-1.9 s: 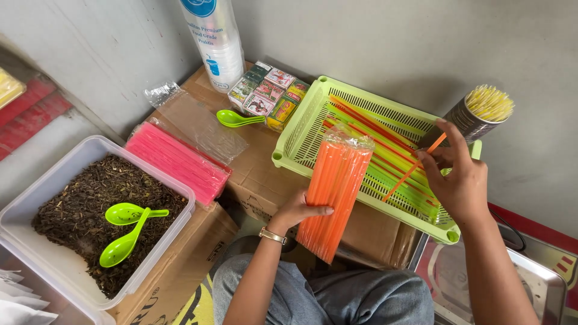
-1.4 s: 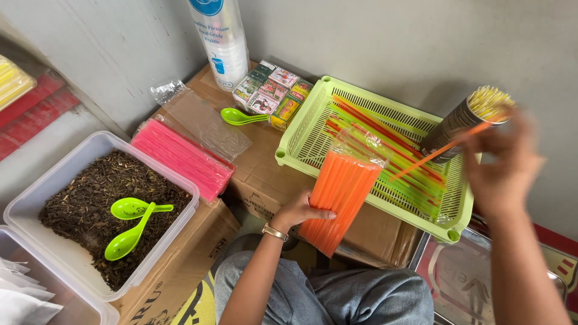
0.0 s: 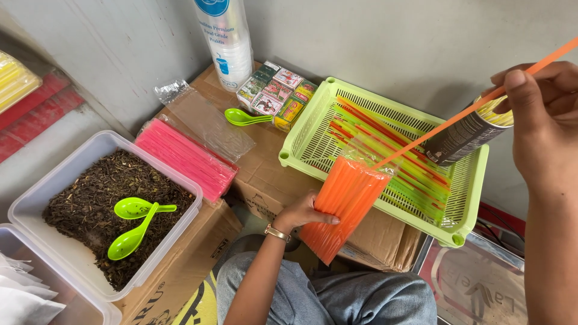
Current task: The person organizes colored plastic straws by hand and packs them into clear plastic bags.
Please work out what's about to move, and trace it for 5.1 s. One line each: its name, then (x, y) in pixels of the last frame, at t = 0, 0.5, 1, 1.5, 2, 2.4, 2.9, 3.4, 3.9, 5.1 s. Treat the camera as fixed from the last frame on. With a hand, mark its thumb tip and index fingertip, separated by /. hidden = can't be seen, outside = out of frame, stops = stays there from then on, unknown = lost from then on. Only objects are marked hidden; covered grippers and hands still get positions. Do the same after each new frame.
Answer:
clear bag of orange straws: (345, 204) (345, 205) (342, 201) (340, 205) (342, 190) (345, 191) (322, 193) stops
orange straw: (470, 109) (448, 112) (377, 150) hidden hidden hidden hidden hidden hidden hidden
left hand: (339, 223)/(321, 214) (338, 224)/(322, 214) (336, 221)/(333, 211) (341, 223)/(339, 210) (330, 193)/(319, 206) (347, 211)/(336, 208) (321, 203)/(320, 192) (320, 201)/(320, 188) (324, 202)/(323, 189) (326, 202)/(325, 189)
right hand: (513, 69)/(509, 84) (468, 87)/(514, 40) (385, 147)/(376, 136) (370, 176)/(369, 161) (348, 196)/(347, 182) (347, 200)/(345, 184) (394, 173)/(393, 164) (398, 162)/(397, 154) (391, 177)/(388, 173) (392, 167)/(391, 164)

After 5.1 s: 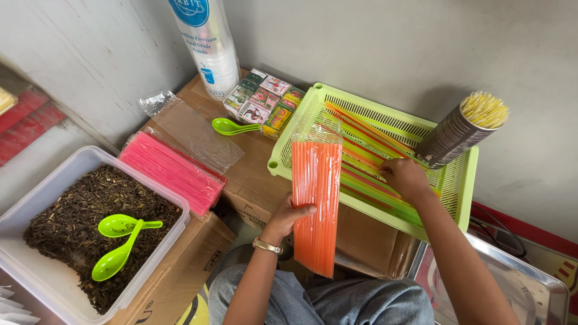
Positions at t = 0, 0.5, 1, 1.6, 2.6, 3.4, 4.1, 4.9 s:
clear bag of orange straws: (316, 201) (317, 202) (328, 202) (334, 214) (334, 212) (332, 210) (329, 197) (319, 203)
orange straw: (370, 164) (417, 134) (425, 130) (443, 106) (389, 129) (362, 157) hidden hidden
left hand: (316, 211)/(315, 198) (317, 212)/(316, 200) (323, 220)/(320, 213) (328, 231)/(314, 226) (330, 227)/(329, 221) (326, 222)/(321, 219) (318, 200)/(309, 213) (315, 211)/(310, 212)
right hand: (383, 171)/(381, 169) (407, 143)/(412, 134) (409, 142)/(413, 135) (422, 124)/(420, 120) (368, 163)/(397, 99) (372, 160)/(364, 145) (335, 210)/(335, 189) (373, 175)/(368, 167)

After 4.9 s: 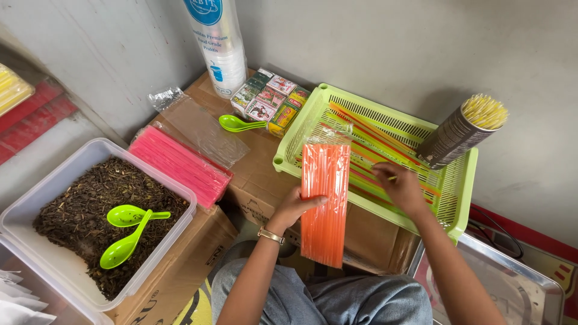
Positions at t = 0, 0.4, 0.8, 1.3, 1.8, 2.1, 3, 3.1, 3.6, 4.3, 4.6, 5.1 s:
clear bag of orange straws: (324, 198) (323, 205) (324, 204) (325, 204) (330, 209) (333, 210) (335, 214) (334, 215) (334, 215) (331, 209) (334, 198) (332, 202)
orange straw: hidden hidden (374, 161) (431, 137) (438, 144) (428, 151) (455, 116) (440, 117) (385, 139) hidden hidden hidden
left hand: (320, 205)/(315, 207) (322, 209)/(320, 205) (322, 208)/(320, 204) (326, 210)/(324, 206) (330, 214)/(308, 214) (329, 218)/(313, 215) (331, 225)/(310, 215) (330, 225)/(310, 215) (330, 226)/(326, 220) (334, 215)/(322, 215) (323, 191)/(313, 208) (330, 200)/(312, 210)
right hand: (377, 173)/(372, 165) (392, 173)/(391, 168) (395, 173)/(395, 169) (422, 149)/(428, 146) (440, 135)/(444, 156) (431, 140)/(437, 142) (463, 100)/(472, 100) (446, 106)/(455, 104) (375, 154)/(413, 102) (365, 171)/(365, 147) (341, 201)/(340, 182) (338, 207)/(337, 191)

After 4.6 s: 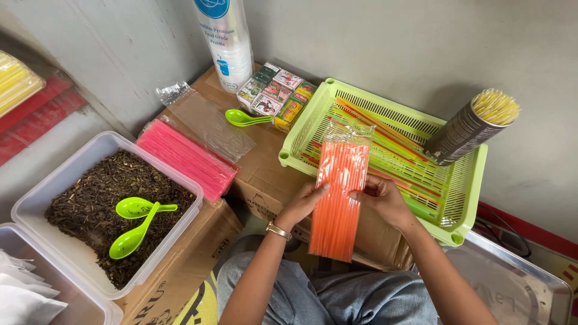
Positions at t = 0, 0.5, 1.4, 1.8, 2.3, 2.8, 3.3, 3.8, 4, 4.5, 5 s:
clear bag of orange straws: (340, 193) (337, 197) (323, 207) (325, 206) (329, 205) (331, 208) (335, 210) (334, 213) stops
orange straw: hidden hidden (394, 181) (394, 182) (418, 130) (462, 159) (479, 141) (466, 142) (456, 135) (467, 135) (394, 153)
left hand: (328, 186)/(318, 203) (336, 195)/(317, 204) (317, 194)/(311, 195) (321, 195)/(315, 198) (326, 195)/(308, 203) (328, 199)/(308, 202) (330, 208)/(305, 209) (332, 209)/(308, 210) (331, 209)/(308, 206) (332, 209)/(310, 208) (334, 214)/(313, 216)
right hand: (346, 196)/(346, 177) (343, 202)/(342, 186) (427, 202)/(424, 196) (426, 201)/(425, 200) (429, 174)/(424, 150) (491, 141)/(483, 148) (566, 125)/(533, 135) (523, 118)/(499, 133) (476, 118)/(458, 134) (503, 113)/(481, 129) (381, 166)/(372, 163)

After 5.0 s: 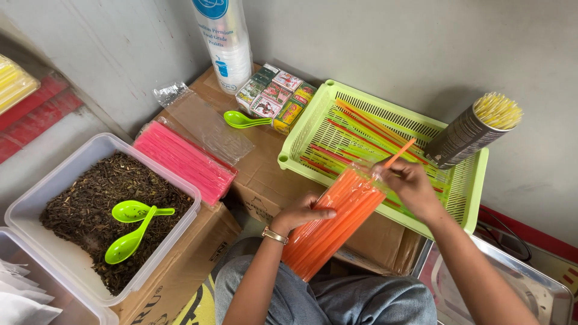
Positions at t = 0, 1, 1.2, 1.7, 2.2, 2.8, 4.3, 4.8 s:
clear bag of orange straws: (334, 221) (332, 211) (329, 204) (323, 191) (324, 192) (328, 196) (361, 180) (364, 184)
orange straw: hidden hidden hidden hidden (371, 143) (443, 112) (446, 142) (491, 140)
left hand: (334, 219)/(313, 221) (329, 201)/(315, 209) (328, 195)/(314, 207) (313, 182)/(309, 198) (317, 184)/(310, 200) (323, 187)/(316, 202) (353, 198)/(343, 198) (354, 202)/(335, 205)
right hand: (382, 171)/(372, 167) (402, 136)/(402, 119) (385, 151)/(387, 134) (375, 162)/(375, 147) (386, 155)/(388, 154) (414, 145)/(413, 138) (446, 139)/(450, 138) (574, 122)/(572, 122)

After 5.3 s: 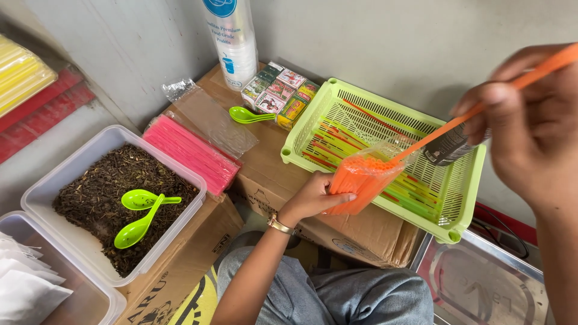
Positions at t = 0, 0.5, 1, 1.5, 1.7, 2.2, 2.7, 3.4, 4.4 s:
clear bag of orange straws: (363, 180) (363, 180) (364, 179) (366, 172) (363, 170) (363, 174) (356, 169) (322, 162) (324, 163)
orange straw: (479, 109) (440, 103) (400, 152) hidden hidden hidden hidden hidden hidden
left hand: (354, 195)/(331, 196) (354, 196)/(331, 196) (354, 193)/(331, 196) (362, 185)/(365, 167) (354, 175)/(353, 164) (355, 206)/(358, 179) (341, 204)/(344, 184) (330, 196)/(330, 180) (328, 198)/(327, 187)
right hand: (494, 79)/(501, 78) (421, 115)/(501, 37) (420, 148)/(406, 147) (376, 188)/(405, 122) (368, 182)/(369, 168) (366, 187)/(367, 169) (357, 185)/(355, 170) (389, 156)/(383, 148) (382, 159)/(378, 156)

